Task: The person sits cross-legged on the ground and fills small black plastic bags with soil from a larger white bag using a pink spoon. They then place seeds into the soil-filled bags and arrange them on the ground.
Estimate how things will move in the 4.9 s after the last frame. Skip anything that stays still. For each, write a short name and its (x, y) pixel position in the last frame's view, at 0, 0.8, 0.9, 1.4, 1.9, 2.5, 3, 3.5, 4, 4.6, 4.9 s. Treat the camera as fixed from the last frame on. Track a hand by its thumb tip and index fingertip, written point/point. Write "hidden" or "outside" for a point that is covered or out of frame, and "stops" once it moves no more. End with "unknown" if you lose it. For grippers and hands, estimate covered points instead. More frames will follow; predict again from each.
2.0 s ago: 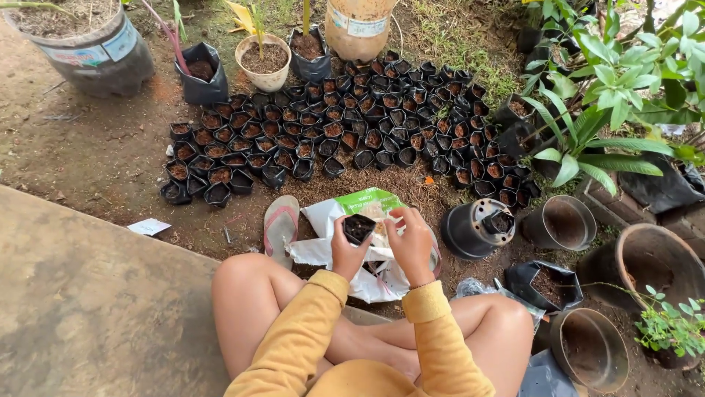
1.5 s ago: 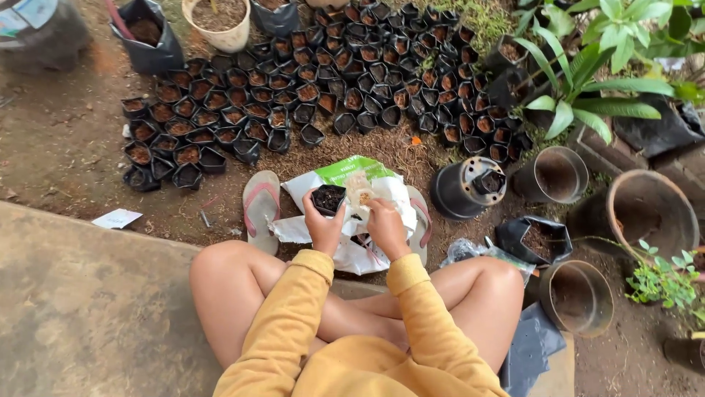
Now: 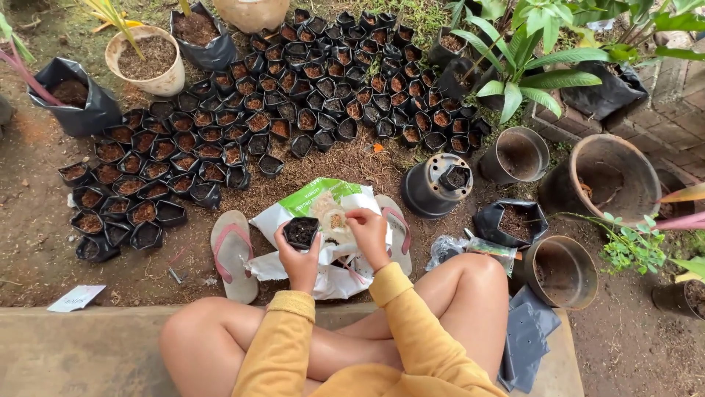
small black soil-filled bag: (300, 233) (318, 234) (317, 235) (311, 233) (300, 230) (303, 233) stops
pink spoon: hidden hidden hidden hidden hidden hidden hidden hidden (345, 267) (367, 256) (370, 263)
left hand: (321, 234)/(291, 222) (333, 243)/(309, 220) (332, 243)/(310, 220) (330, 236)/(303, 218) (320, 230)/(290, 220) (324, 234)/(294, 221) stops
right hand: (347, 221)/(346, 216) (335, 240)/(328, 235) (333, 241)/(326, 238) (348, 227)/(340, 219) (342, 225)/(339, 214) (356, 275)/(357, 267) (355, 271)/(360, 272) (362, 259)/(365, 253) (347, 274)/(350, 274) (384, 256)/(381, 258) (404, 257)/(396, 267)

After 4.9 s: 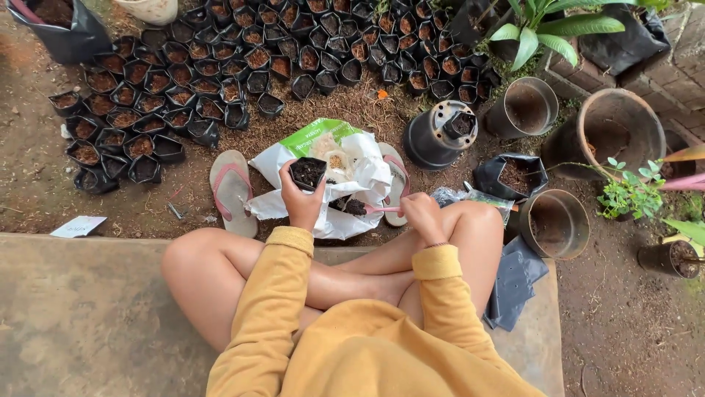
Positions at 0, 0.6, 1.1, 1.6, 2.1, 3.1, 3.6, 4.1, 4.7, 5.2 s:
pink spoon: (371, 208) (333, 175) (337, 166) (342, 175) (341, 177) (369, 211) hidden hidden hidden hidden
right hand: (406, 204)/(397, 214) (363, 189)/(359, 189) (374, 184)/(367, 176) (384, 180)/(372, 182) (378, 190)/(369, 185) (394, 204)/(393, 211) (373, 214)/(377, 215) (363, 217)/(367, 214) (366, 207)/(366, 196) (354, 223)/(356, 221)

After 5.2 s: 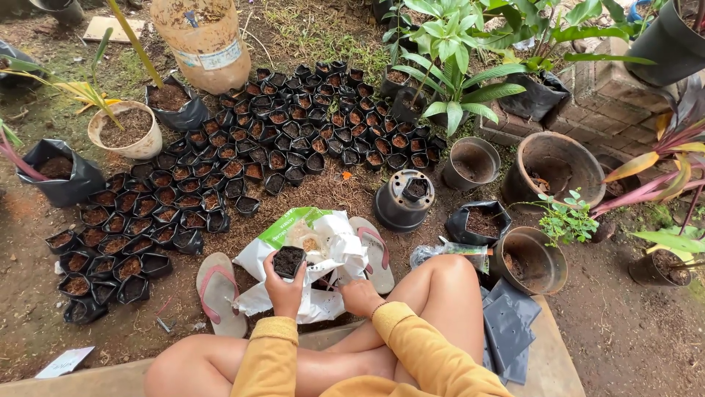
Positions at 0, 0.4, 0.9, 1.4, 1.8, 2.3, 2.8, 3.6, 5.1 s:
small black soil-filled bag: (289, 261) (288, 261) (287, 263) (285, 261) (285, 260) (286, 259) (296, 262) (299, 259) (314, 258)
pink spoon: hidden hidden (339, 283) (334, 288) (341, 280) (350, 282) (350, 247) (320, 262) hidden
left hand: (307, 262)/(279, 251) (307, 262)/(279, 251) (308, 262)/(277, 251) (311, 264)/(274, 250) (305, 266)/(276, 251) (306, 262)/(274, 251) (316, 266)/(285, 251) (319, 263)/(289, 246) (325, 269)/(299, 244)
right hand: (345, 296)/(346, 294) (342, 294)/(347, 293) (346, 285)/(346, 283) (340, 293)/(345, 294) (358, 280)/(357, 285) (378, 275)/(377, 282) (381, 259)/(375, 262) (357, 269)/(351, 264) (325, 249)/(327, 244)

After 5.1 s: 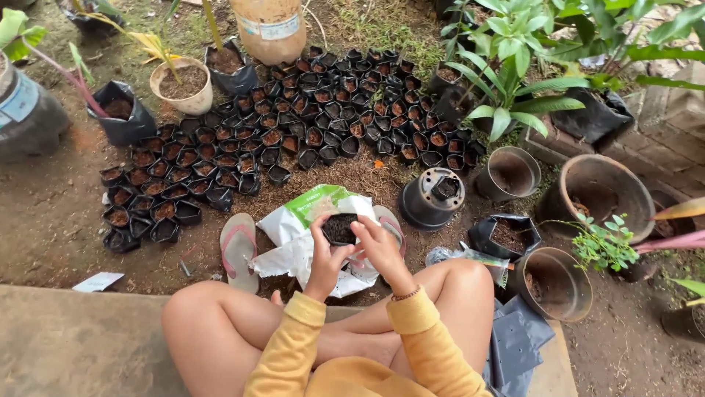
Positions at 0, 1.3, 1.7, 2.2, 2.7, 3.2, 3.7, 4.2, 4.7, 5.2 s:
small black soil-filled bag: (339, 229) (347, 239) (348, 244) (346, 242) (323, 225) (335, 188) (362, 160) (362, 154) stops
left hand: (349, 241)/(328, 213) (334, 230)/(342, 222) (337, 231)/(345, 227) (334, 233)/(337, 231) (315, 214)/(317, 215) (327, 181)/(323, 189) (355, 156)/(351, 160) (360, 164)/(354, 164) (350, 150)/(350, 153) (292, 249)/(277, 225)
right hand: (352, 222)/(354, 220) (362, 233)/(362, 232) (358, 234)/(363, 237) (347, 233)/(362, 234) (328, 214)/(342, 218) (348, 184)/(343, 179) (384, 174)/(380, 175) (382, 178)/(378, 180) (380, 185)/(377, 184) (380, 250)/(384, 228)

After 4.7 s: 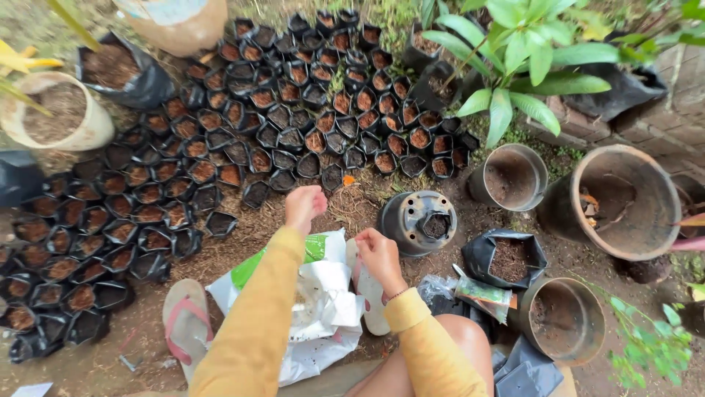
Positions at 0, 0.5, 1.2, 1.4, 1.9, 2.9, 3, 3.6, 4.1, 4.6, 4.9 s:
small empty black plastic bag: hidden hidden hidden hidden hidden hidden (474, 319) (395, 338) (337, 361) (331, 361) (327, 362)
left hand: (317, 188)/(318, 188) (257, 358)/(232, 331) (364, 348)/(361, 338) (406, 340)/(404, 331) (448, 309)/(444, 304) (434, 305)/(434, 305) (439, 307)/(438, 302) (380, 352)/(373, 339) (323, 363)/(326, 353) (326, 357)/(323, 360) (326, 359)/(325, 365)
right hand: (360, 243)/(355, 242) (368, 343)/(370, 311) (476, 336)/(488, 309) (522, 325)/(524, 309) (465, 325)/(464, 320) (470, 315)/(470, 317) (484, 313)/(483, 313) (410, 354)/(409, 347) (336, 394)/(343, 393) (339, 368)/(337, 368) (336, 362)/(333, 363)

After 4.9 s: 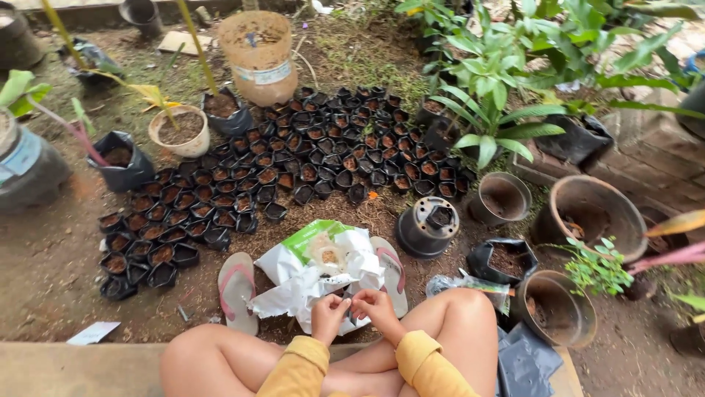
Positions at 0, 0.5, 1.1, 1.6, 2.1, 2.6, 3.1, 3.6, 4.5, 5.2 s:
left hand: (347, 302)/(346, 308) (347, 301)/(349, 299) (340, 299)/(342, 300) (342, 302)/(341, 305) (351, 311)/(343, 314) (351, 309)/(341, 313) (348, 310)/(344, 313) (341, 303)/(338, 305) (336, 310)/(336, 306) (330, 311)/(330, 300)
right hand: (355, 302)/(353, 303) (356, 302)/(355, 302) (358, 300)/(357, 292) (360, 300)/(363, 289) (349, 306)/(351, 307) (350, 304)/(345, 295) (349, 306)/(348, 298) (359, 312)/(357, 307) stops

